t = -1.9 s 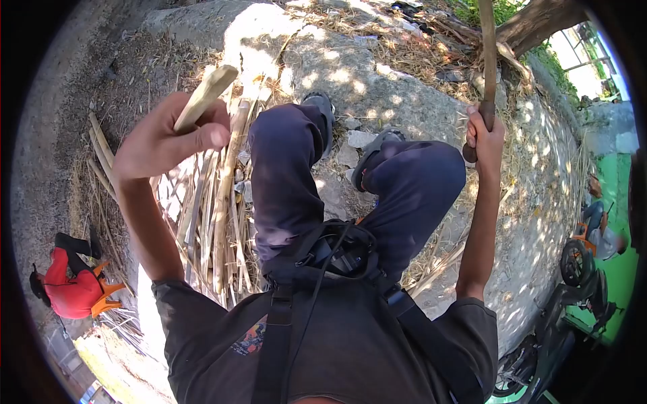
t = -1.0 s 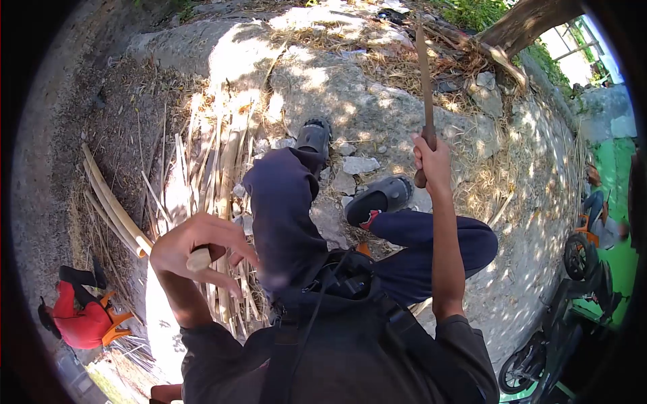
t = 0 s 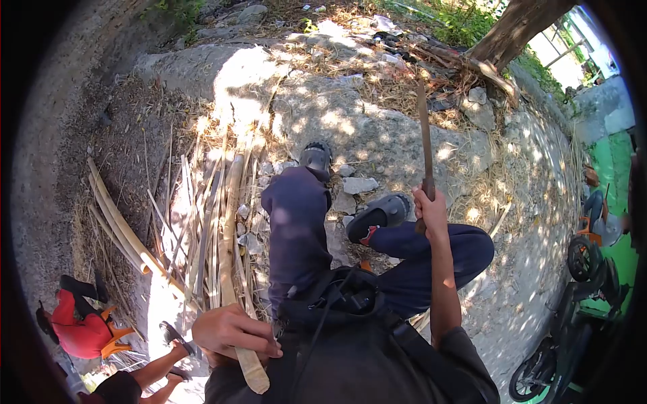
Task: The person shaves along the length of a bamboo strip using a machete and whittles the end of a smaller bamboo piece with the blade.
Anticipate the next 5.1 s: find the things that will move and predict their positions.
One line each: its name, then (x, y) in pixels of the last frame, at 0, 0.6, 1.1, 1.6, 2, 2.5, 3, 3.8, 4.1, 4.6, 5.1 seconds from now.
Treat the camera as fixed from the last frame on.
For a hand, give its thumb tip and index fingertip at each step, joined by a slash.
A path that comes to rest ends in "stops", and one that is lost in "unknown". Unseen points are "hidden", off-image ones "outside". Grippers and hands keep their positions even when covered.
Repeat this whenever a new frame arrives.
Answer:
machete with wooden handle: (427, 149) (431, 149) (411, 147) (425, 121) (386, 114) (356, 132) (366, 128) (364, 132) (373, 121) (358, 134) (367, 129)
long pale bamboo strip: (227, 293) (215, 284) (249, 135) (287, 209) (310, 235) (319, 239) (331, 232) (320, 240) (319, 241) (323, 240) (321, 235)
left hand: (262, 360)/(280, 352) (220, 353)/(235, 356) (235, 118)/(240, 117) (332, 162)/(340, 172) (367, 177)/(364, 199) (382, 174)/(378, 188) (392, 162)/(383, 180) (384, 168)/(380, 173) (382, 167)/(380, 173) (385, 167)/(384, 173) (387, 166)/(382, 186)
right hand: (415, 188)/(418, 194) (417, 188)/(420, 193) (400, 173)/(403, 183) (423, 183)/(420, 191) (414, 202)/(420, 189) (411, 204)/(415, 187) (411, 191)/(418, 186) (408, 182)/(415, 180) (411, 179)/(418, 179) (405, 185)/(413, 179) (406, 191)/(411, 190)

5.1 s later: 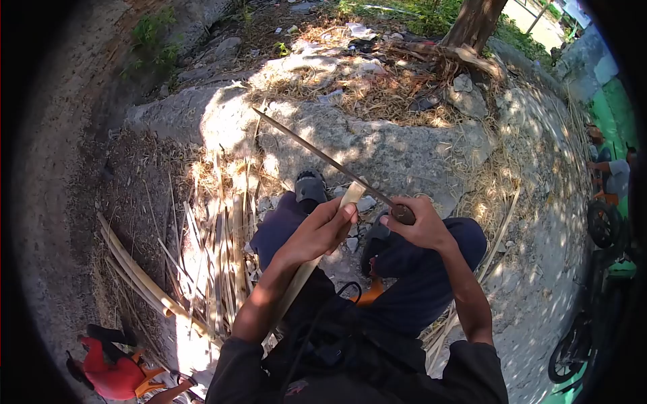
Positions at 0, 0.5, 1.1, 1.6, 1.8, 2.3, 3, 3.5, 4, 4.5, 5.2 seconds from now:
machete with wooden handle: (332, 163) (316, 173) (317, 167) (317, 172) (316, 172) (317, 171) (356, 103) (373, 124) (365, 145) stops
long pale bamboo strip: (296, 284) (285, 287) (285, 288) (285, 288) (284, 288) (284, 287) (243, 198) (269, 162) (274, 171) (271, 158) (276, 149)
left hand: (353, 203)/(353, 223) (337, 204)/(338, 222) (339, 204)/(338, 221) (336, 203)/(337, 221) (337, 202)/(337, 221) (337, 201)/(336, 222) (354, 128)/(342, 140) (344, 122)/(333, 133) (352, 132)/(346, 138) (351, 135)/(342, 141) (352, 137)/(342, 143)
right hand: (383, 221)/(391, 216) (378, 222)/(386, 217) (381, 219)/(389, 215) (380, 219)/(389, 216) (381, 220)/(388, 217) (379, 217)/(389, 215) (376, 169)/(381, 173) (373, 150)/(372, 158) (365, 162)/(365, 169) stops

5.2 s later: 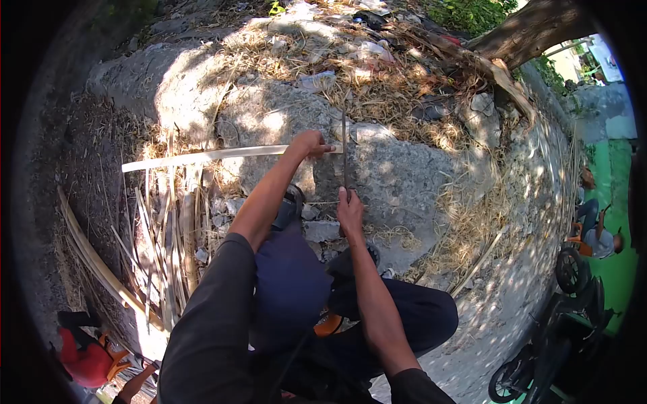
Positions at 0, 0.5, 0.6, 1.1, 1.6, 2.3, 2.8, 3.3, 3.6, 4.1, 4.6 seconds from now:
machete with wooden handle: (345, 169) (341, 167) (339, 165) (338, 168) (340, 170) (350, 152) stops
long pale bamboo strip: (233, 153) (229, 149) (228, 146) (234, 158) (239, 163) (237, 134) (227, 119) (224, 126) (219, 125) (218, 121) (211, 121)
left hand: (335, 150)/(319, 154) (323, 149)/(315, 148) (323, 150)/(317, 147) (324, 151)/(314, 152) (325, 151)/(305, 158) (322, 130)/(301, 135) (321, 126)/(293, 128) (314, 143)/(293, 136) (311, 133)/(289, 133) (314, 139)/(294, 134) (314, 139)/(293, 134)
right hand: (342, 188)/(343, 198) (338, 189)/(342, 199) (337, 189)/(340, 197) (336, 189)/(340, 198) (337, 189)/(341, 196) (344, 175)/(346, 183) (343, 173)/(345, 183) (343, 176)/(346, 183) (346, 174)/(349, 184) (349, 176)/(351, 186) (345, 178)/(342, 189)

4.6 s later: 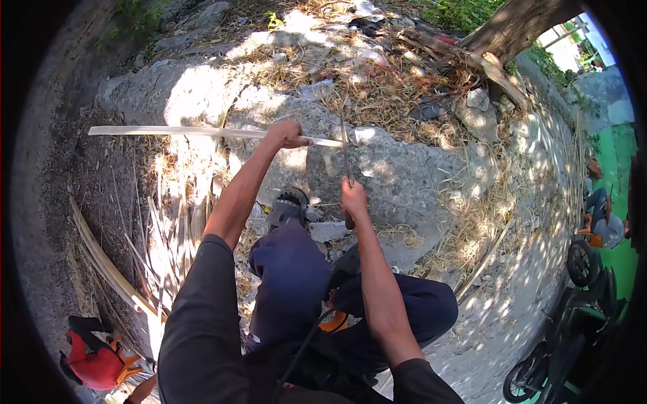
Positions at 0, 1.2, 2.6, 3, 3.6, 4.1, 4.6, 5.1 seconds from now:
long pale bamboo strip: (217, 131) (205, 130) (206, 166) (220, 178) (225, 157) (212, 135) (214, 109) (216, 140)
left hand: (313, 144)/(294, 140) (309, 142)/(290, 137) (315, 160)/(303, 149) (309, 159)/(295, 159) (248, 155)/(249, 151) (245, 137)/(253, 123) (241, 120)/(249, 116) (213, 141)/(174, 140)
right hand: (343, 178)/(342, 190) (338, 175)/(342, 183) (349, 183)/(350, 199) (345, 192)/(351, 195) (343, 190)/(346, 200) (344, 191)/(346, 199) (349, 192)/(353, 196) (348, 192)/(355, 193)

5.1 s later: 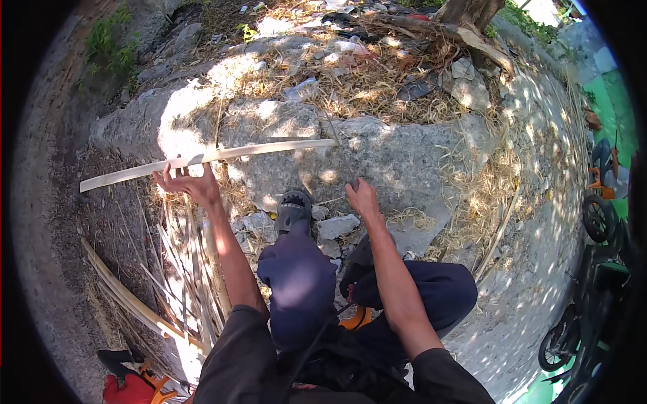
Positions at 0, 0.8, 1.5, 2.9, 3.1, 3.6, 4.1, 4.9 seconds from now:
long pale bamboo strip: (207, 157) (200, 170) (221, 183) (225, 178) (224, 175) (223, 174) stops
left hand: (204, 158)/(167, 164) (162, 158)/(185, 171) (175, 187)/(192, 192) (187, 184)/(195, 189) (182, 182)/(195, 184) (179, 180)/(194, 182) (179, 178)/(193, 181) (176, 175)/(192, 179)
right hand: (347, 185)/(355, 184) (342, 184)/(346, 190) stops

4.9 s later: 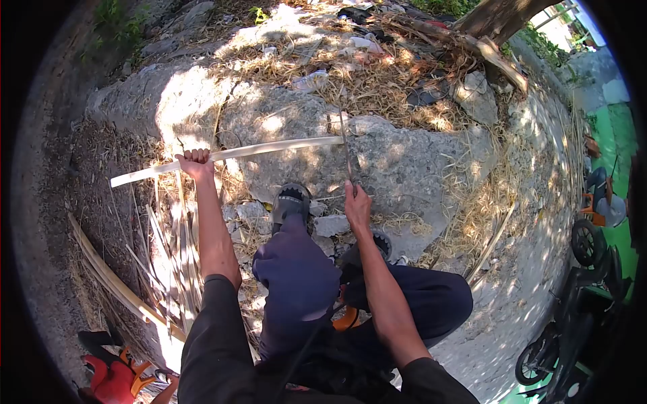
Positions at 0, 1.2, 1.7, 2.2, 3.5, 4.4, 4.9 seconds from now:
machete with wooden handle: (347, 159) (348, 154) (344, 150) (349, 153) (355, 151) (352, 145) (346, 147)
long pale bamboo strip: (220, 155) (220, 153) (218, 152) (215, 147) (210, 130) stops
left hand: (173, 156)/(189, 162) (175, 153)/(189, 158) (174, 147)/(187, 156) (172, 143)/(186, 151) (168, 114)/(181, 127) stops
right hand: (349, 181)/(351, 193) (346, 178)/(349, 187) (345, 171)/(351, 181) (346, 175)/(350, 185) (350, 172)/(349, 184) (348, 164)/(348, 174) (346, 161)/(347, 173)

